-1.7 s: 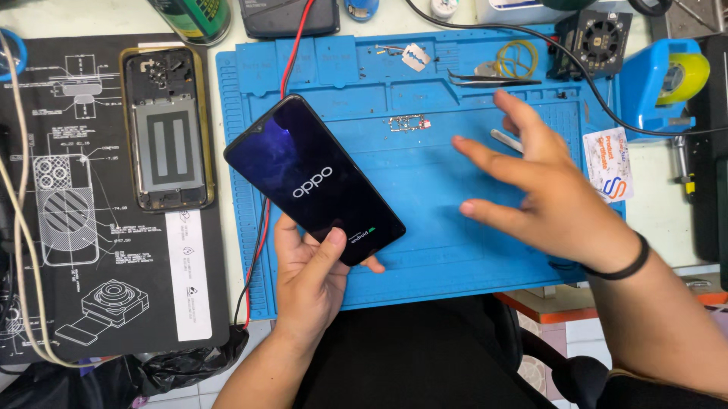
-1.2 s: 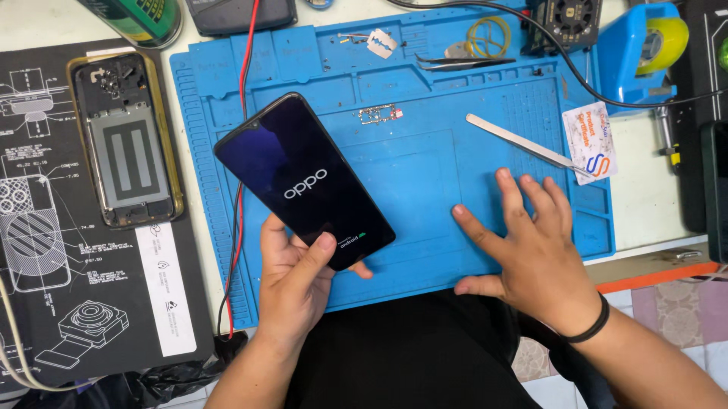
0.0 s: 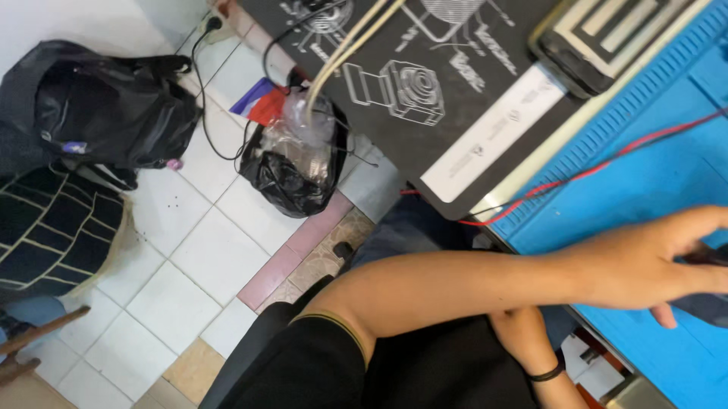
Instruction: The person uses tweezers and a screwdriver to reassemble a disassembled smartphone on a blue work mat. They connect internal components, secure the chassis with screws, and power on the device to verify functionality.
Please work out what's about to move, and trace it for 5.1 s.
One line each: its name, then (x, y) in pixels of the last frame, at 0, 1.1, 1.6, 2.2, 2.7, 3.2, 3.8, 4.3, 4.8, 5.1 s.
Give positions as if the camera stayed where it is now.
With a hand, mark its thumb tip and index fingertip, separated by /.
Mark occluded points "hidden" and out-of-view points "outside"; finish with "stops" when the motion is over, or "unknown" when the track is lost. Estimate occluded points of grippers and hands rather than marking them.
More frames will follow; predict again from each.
OPPO smartphone with open back: (705, 284) outside outside outside outside outside outside stops
left hand: outside (702, 278)/(708, 231) (726, 285)/outside outside (725, 278)/outside (676, 285)/(672, 177) (638, 298)/outside (635, 294)/outside (633, 293)/(726, 208) (640, 295)/outside
right hand: (480, 288)/(484, 274) outside outside (286, 158)/(286, 105) outside outside (692, 356)/outside (719, 337)/outside outside outside

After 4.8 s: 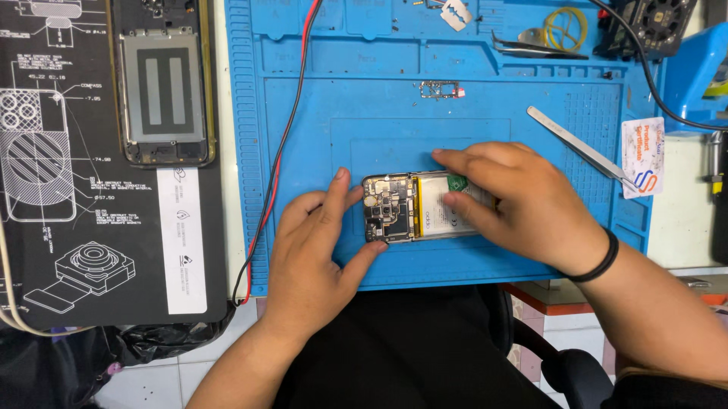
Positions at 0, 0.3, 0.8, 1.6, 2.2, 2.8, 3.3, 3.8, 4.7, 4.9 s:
left hand: (380, 247)/(341, 167) (382, 247)/(344, 168) (382, 244)/(337, 164) (378, 246)/(333, 168) (432, 247)/(430, 176) (435, 244)/(438, 178) (430, 242)/(436, 182) stops
right hand: (451, 205)/(440, 164) (455, 186)/(427, 160) (447, 224)/(434, 185) (480, 248)/(495, 187) (485, 236)/(483, 176) (484, 235)/(484, 177) (476, 230)/(475, 181) (465, 190)/(463, 180) (460, 198)/(460, 190) (463, 218)/(456, 196)

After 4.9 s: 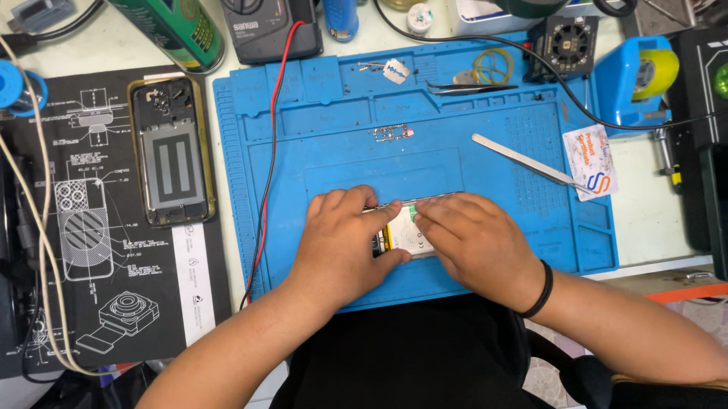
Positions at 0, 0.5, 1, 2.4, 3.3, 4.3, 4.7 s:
dark green tape roll: (530, 6) (530, 6) outside hidden hidden hidden hidden
thin black cable: (549, 70) (549, 70) (549, 70) (549, 70) (543, 89) (489, 76) (506, 70)
left hand: (404, 261)/(399, 207) (401, 259)/(395, 208) (382, 256)/(368, 203) (372, 274)/(333, 209) (368, 266)/(330, 205) (369, 264)/(335, 208) (371, 264)/(337, 207)
right hand: (430, 238)/(419, 219) (425, 244)/(418, 202) (528, 7)/outside outside (537, 104)/(541, 93) (498, 49)/(500, 38) (497, 51)/(512, 44)

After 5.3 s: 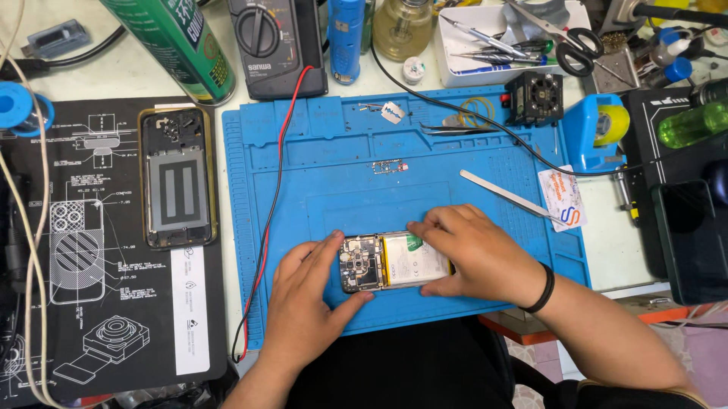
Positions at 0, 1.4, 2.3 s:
black smartphone in dark green case: (692, 242) (692, 242) (587, 258)
left hand: (369, 299)/(336, 233) (344, 301)/(291, 229) (368, 317)/(375, 273)
right hand: (428, 297)/(409, 231) (496, 275)/(518, 218) (530, 294)/(634, 252)

